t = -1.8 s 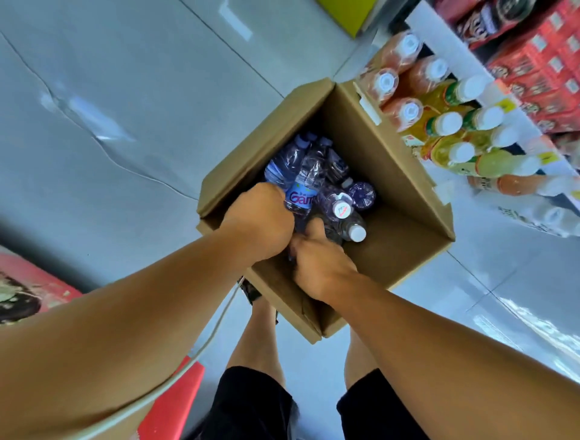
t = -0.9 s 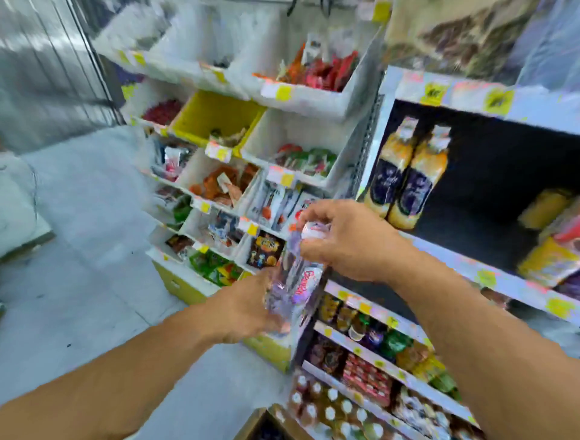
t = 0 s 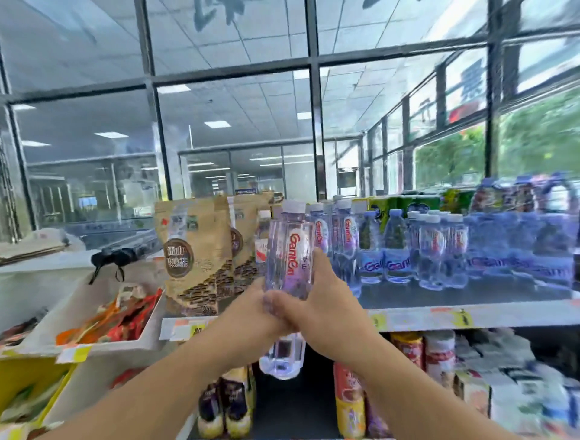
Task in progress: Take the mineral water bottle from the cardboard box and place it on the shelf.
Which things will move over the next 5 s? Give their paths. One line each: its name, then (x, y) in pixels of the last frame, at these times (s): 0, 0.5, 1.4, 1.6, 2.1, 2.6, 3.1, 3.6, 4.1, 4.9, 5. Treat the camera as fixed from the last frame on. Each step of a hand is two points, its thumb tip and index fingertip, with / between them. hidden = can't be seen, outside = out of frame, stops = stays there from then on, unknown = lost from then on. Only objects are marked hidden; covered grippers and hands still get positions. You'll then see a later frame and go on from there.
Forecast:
slim Ganten water bottle with white cap: (288, 289) (330, 240) (320, 256) (318, 249) stops
left hand: (310, 324)/(310, 295) (322, 270)/(323, 249) (309, 286)/(307, 260) (286, 310)/(292, 300) outside outside outside outside outside outside outside/(76, 417)
right hand: (268, 292)/(302, 252) (318, 243)/(336, 227) (306, 261)/(336, 235) (288, 280)/(297, 266) outside outside outside outside outside (37, 425)/(80, 417) (50, 350)/(100, 363)

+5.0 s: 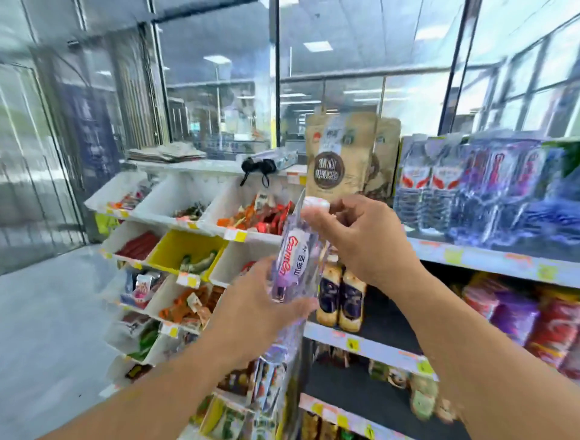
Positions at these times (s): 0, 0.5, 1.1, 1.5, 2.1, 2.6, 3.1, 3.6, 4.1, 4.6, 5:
slim Ganten water bottle with white cap: (295, 277) (418, 200) (501, 206) (500, 205) (539, 203) (558, 185) (534, 193) (538, 180) stops
left hand: (320, 301)/(300, 265) (458, 203)/(427, 183) (526, 212)/(495, 193) (530, 210)/(496, 193) (568, 206)/(530, 179) (524, 245)/(496, 213) (518, 250)/(493, 228) (508, 271)/(483, 245) outside outside outside
right hand: (306, 208)/(325, 230) (427, 149)/(438, 130) (497, 171)/(517, 155) (498, 170)/(525, 147) (521, 186)/(520, 184) (542, 172)/(559, 164) (525, 183)/(530, 182) (493, 218)/(485, 224) (320, 413)/(329, 437) outside outside

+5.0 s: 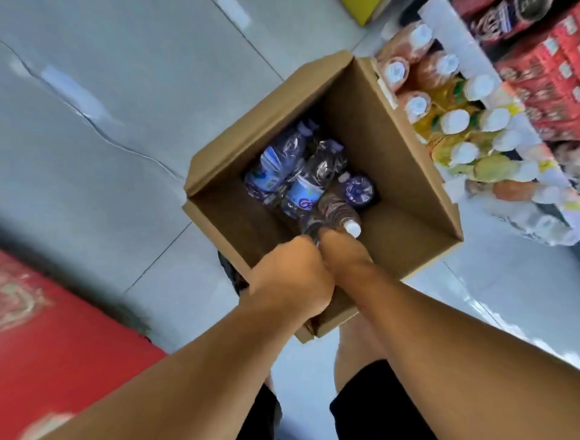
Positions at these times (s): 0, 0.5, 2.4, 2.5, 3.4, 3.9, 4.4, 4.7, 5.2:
left hand: (321, 259)/(315, 249) (317, 222)/(302, 210) unknown
right hand: (314, 252)/(320, 235) (309, 228)/(325, 210) unknown

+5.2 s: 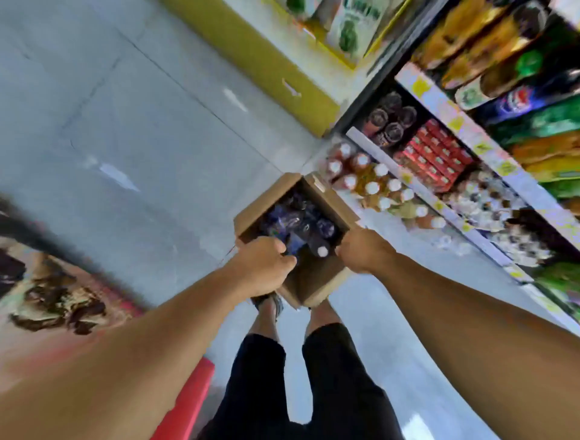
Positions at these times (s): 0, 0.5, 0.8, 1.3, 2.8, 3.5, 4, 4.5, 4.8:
Wahaha water bottle with red and white label: (316, 241) (310, 235) (309, 232) (311, 220) hidden hidden hidden hidden hidden
left hand: (290, 258)/(272, 267) (300, 246)/(293, 253) (300, 246)/(293, 250) (293, 203)/(292, 201) unknown
right hand: (339, 244)/(347, 251) (317, 255)/(320, 244) (318, 250)/(318, 238) (306, 217)/(318, 206) unknown

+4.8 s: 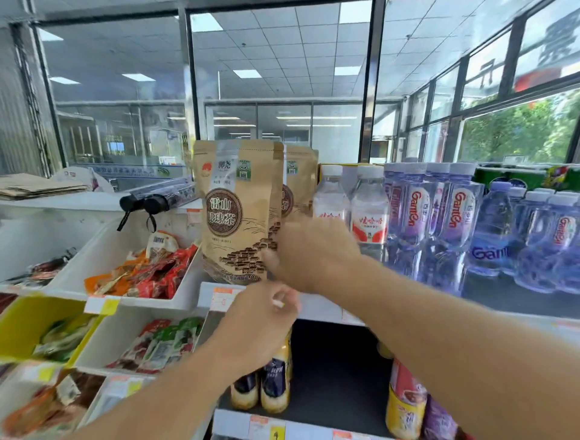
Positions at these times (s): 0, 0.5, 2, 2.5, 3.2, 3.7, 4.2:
left hand: (298, 296)/(303, 301) outside outside outside outside outside outside
right hand: (258, 242)/(285, 239) outside unknown

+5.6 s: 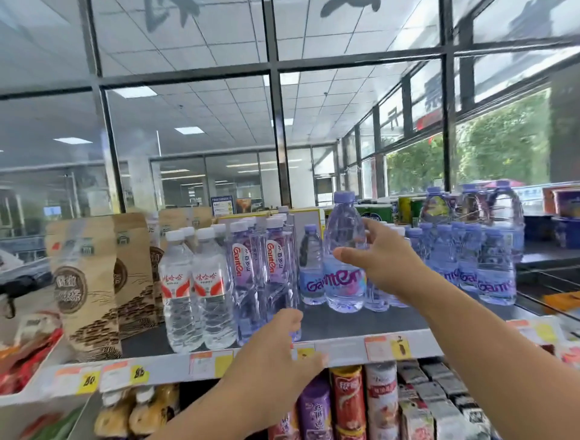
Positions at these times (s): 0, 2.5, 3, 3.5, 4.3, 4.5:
left hand: (325, 345)/(304, 304) outside outside outside outside outside

